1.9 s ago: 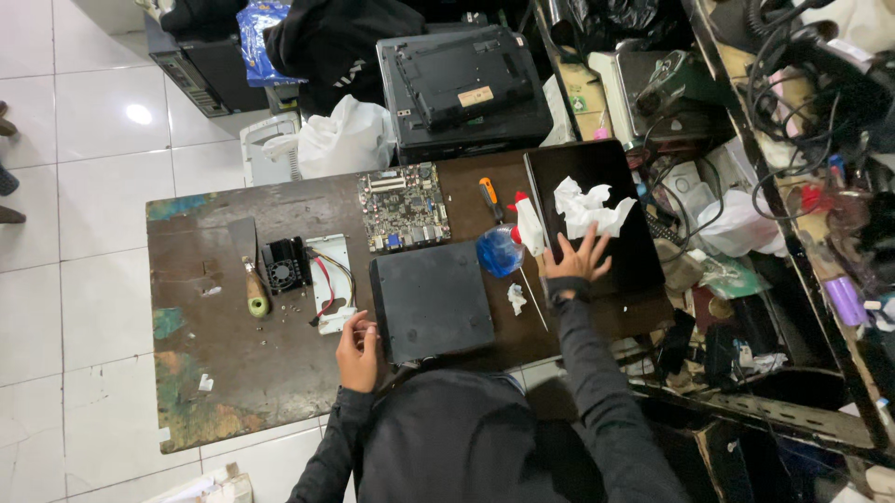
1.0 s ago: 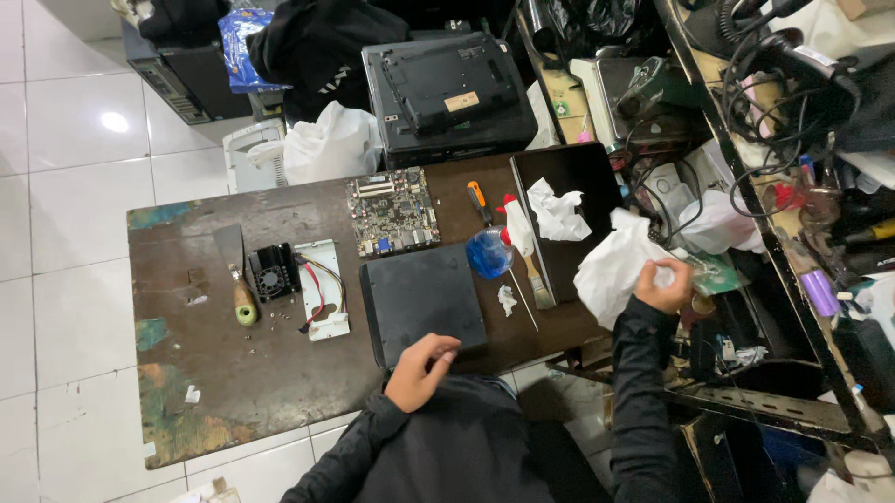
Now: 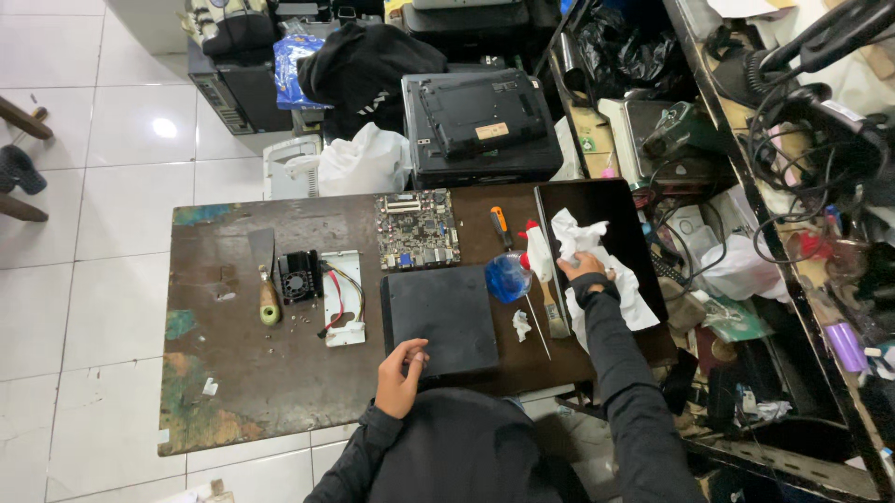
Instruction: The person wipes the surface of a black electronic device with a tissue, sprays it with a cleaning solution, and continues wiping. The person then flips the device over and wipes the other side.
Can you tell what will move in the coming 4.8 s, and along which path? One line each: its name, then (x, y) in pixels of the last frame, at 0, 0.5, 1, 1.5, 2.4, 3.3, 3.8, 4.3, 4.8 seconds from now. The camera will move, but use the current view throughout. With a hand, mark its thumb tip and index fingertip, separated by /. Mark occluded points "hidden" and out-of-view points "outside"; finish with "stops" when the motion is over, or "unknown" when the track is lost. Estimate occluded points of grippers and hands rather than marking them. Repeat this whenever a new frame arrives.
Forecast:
small white tissue: (578, 238) (605, 250) (515, 415) (444, 347) (425, 313) (441, 316) (445, 318) (463, 298) (466, 308)
blue spray bottle with white and red trigger: (520, 267) (520, 267) (520, 267) (520, 267) (521, 272) (527, 367) (515, 384) (503, 379) (502, 378)
left hand: (420, 354)/(427, 342) (425, 359)/(434, 352) (524, 424)/(532, 367) (413, 325)/(437, 319) (431, 307)/(415, 294) (457, 296)/(450, 301) (453, 291)/(464, 294) (478, 290)/(479, 288) (469, 291)/(484, 297)
right hand: (557, 259)/(573, 256) (630, 242)/(641, 241) (517, 419)/(510, 419) (531, 317)/(568, 251) (504, 267)/(527, 221) (505, 364)/(490, 340) (491, 384)/(477, 359) (472, 369)/(476, 334) (475, 367)/(478, 348)

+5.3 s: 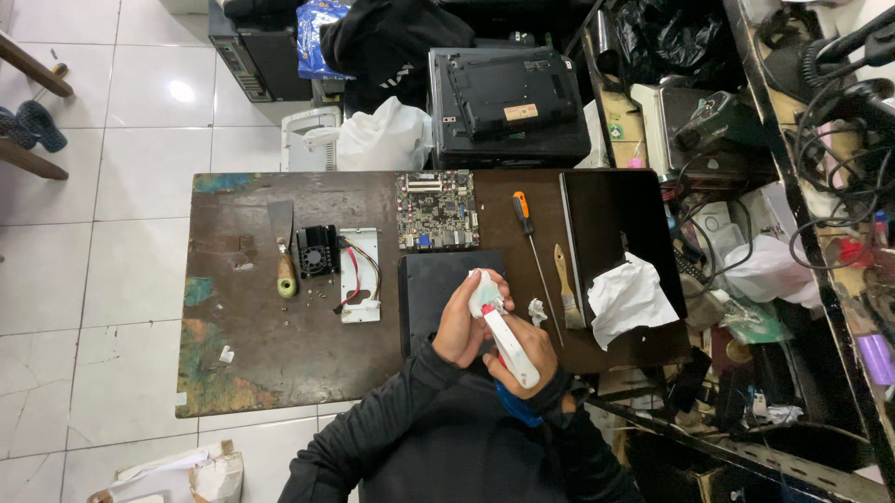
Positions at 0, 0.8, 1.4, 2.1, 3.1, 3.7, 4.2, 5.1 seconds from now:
small white tissue: (485, 291) (487, 296) (469, 301) (465, 298) (475, 305) (476, 308) (469, 315) (405, 253)
blue spray bottle with white and red trigger: (515, 366) (518, 371) (560, 276) (539, 264) stops
left hand: (479, 271)/(500, 280) (477, 274)/(501, 282) (457, 278)/(479, 285) (453, 281)/(469, 277) (465, 323)/(453, 279) (473, 320)/(468, 298) (462, 337)/(442, 287) (390, 305)/(393, 287)
right hand: (486, 354)/(490, 331) (488, 363)/(492, 334) (552, 258)/(575, 235) (523, 266)/(572, 241) (485, 317)/(492, 301) (496, 313)/(486, 303) (481, 321)/(479, 296) (410, 259)/(399, 250)

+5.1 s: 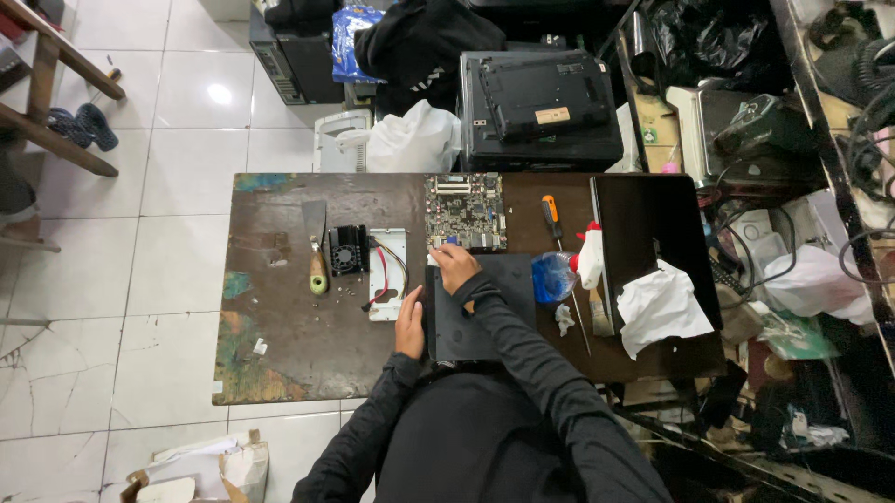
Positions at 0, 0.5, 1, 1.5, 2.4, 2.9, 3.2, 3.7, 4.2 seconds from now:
small white tissue: (434, 251) (429, 288) (435, 357) (447, 331) (453, 340) (453, 331) (440, 352) (461, 345) (450, 344)
left hand: (417, 303)/(421, 285) (404, 299)/(422, 285) (399, 300)/(420, 287) (426, 309)/(424, 286) stops
right hand: (438, 258)/(427, 249) (435, 291)/(431, 285) (438, 356)/(429, 351) (449, 336)/(440, 332) (459, 345)/(452, 341) (456, 338)/(448, 334) (440, 352)/(438, 349) (459, 349)/(458, 345) (446, 346)/(444, 342)

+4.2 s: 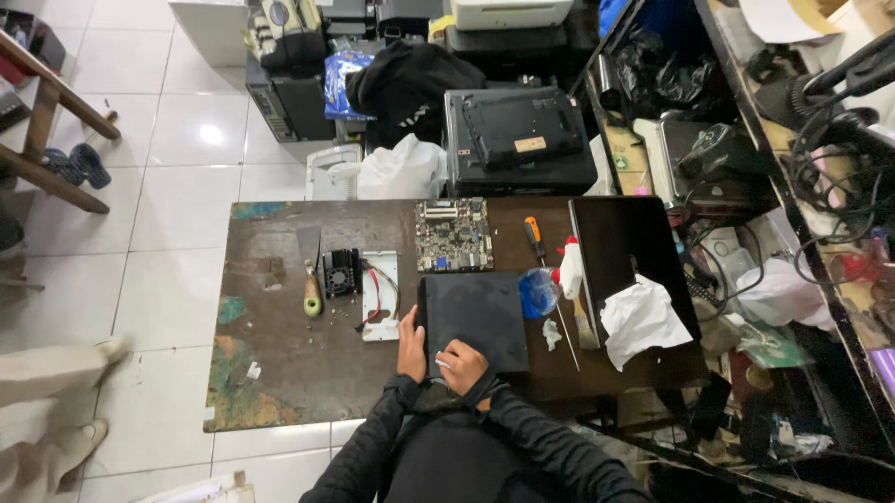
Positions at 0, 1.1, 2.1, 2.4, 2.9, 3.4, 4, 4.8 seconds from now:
small white tissue: (443, 361) (457, 356) (442, 339) (463, 330) (445, 341) (464, 349) (459, 357) (438, 346)
right hand: (439, 363)/(437, 359) (456, 360)/(451, 357) (439, 337)/(431, 326) (457, 329)/(452, 313) (451, 343)/(440, 341) (471, 351)/(461, 347) (467, 360)/(459, 362) (445, 350)/(442, 355)

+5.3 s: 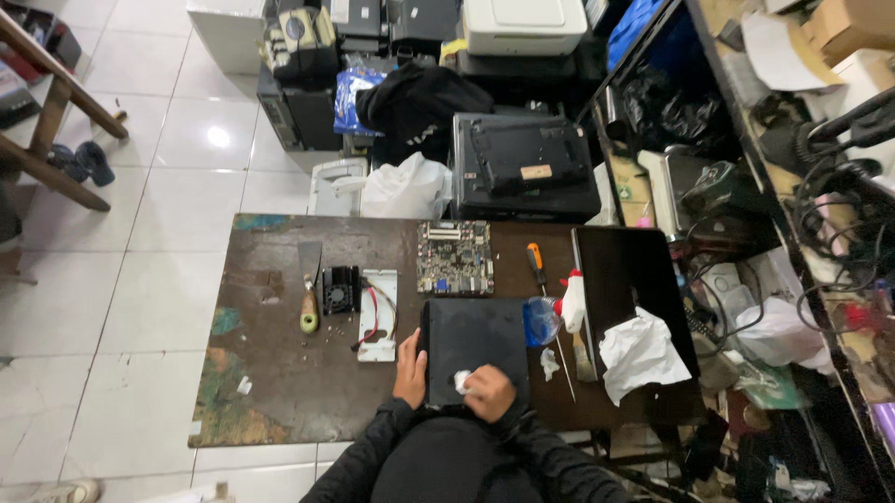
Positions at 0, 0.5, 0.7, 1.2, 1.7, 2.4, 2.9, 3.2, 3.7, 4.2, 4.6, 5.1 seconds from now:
small white tissue: (461, 380) (450, 390) (439, 380) (448, 362) (430, 377) (430, 396) (423, 397) (435, 320) (416, 324) (418, 384) (448, 306) (436, 312)
left hand: (423, 352)/(418, 329) (424, 354)/(421, 331) (423, 352)/(420, 328) (423, 351)/(419, 328) (422, 351)/(419, 327) (422, 351)/(419, 327) (416, 361)/(419, 331) (412, 361)/(409, 332) (407, 361)/(400, 332) (399, 355)/(409, 333) (423, 354)/(412, 330) (439, 353)/(418, 322)
right hand: (465, 390)/(467, 388) (452, 398)/(448, 397) (441, 387)/(440, 389) (446, 365)/(445, 357) (435, 380)/(429, 372) (435, 400)/(431, 402) (428, 400)/(426, 403) (436, 327)/(433, 320) (415, 333)/(412, 326) (420, 385)/(415, 385) (446, 312)/(443, 302) (436, 319)/(433, 314)

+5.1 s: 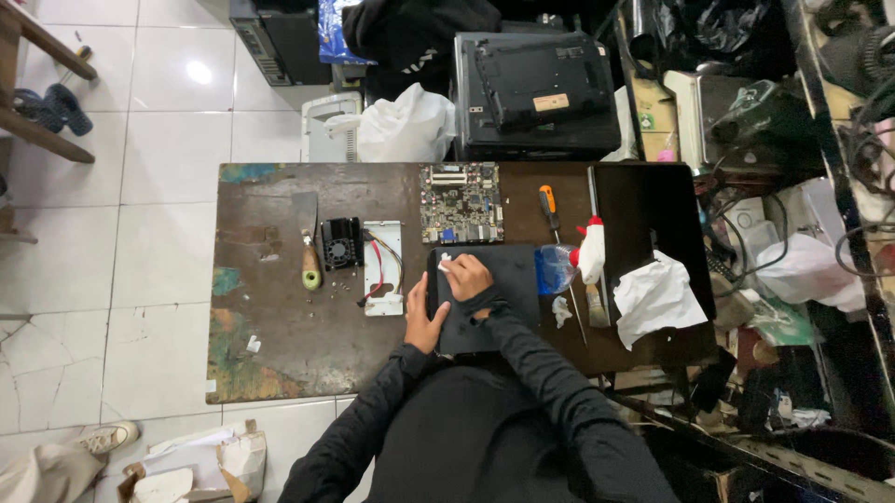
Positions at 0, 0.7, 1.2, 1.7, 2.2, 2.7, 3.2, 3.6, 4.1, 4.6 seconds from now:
small white tissue: (445, 261) (463, 241) (480, 256) (477, 261) (488, 295) (490, 326) (488, 341) (499, 339) (548, 333) (566, 352)
black box-shaped electronic device: (484, 299) (484, 299) (484, 299) (484, 299) (484, 299) (484, 299) (484, 299) (484, 299) (485, 296) (493, 323)
left hand: (449, 304)/(427, 273) (448, 305)/(426, 275) (431, 300)/(427, 277) (451, 308)/(425, 275) (452, 306)/(432, 273) (450, 304)/(428, 273) (448, 304)/(427, 274) (448, 305)/(424, 277) (458, 332)/(425, 306) (448, 362)/(420, 328)
right hand: (445, 269)/(441, 264) (461, 247)/(462, 243) (479, 263)/(478, 257) (476, 268)/(476, 269) (492, 297)/(487, 294) (493, 334)/(487, 333) (491, 348)/(486, 347) (502, 348)/(496, 345) (549, 336)/(549, 329) (566, 351)/(564, 346)

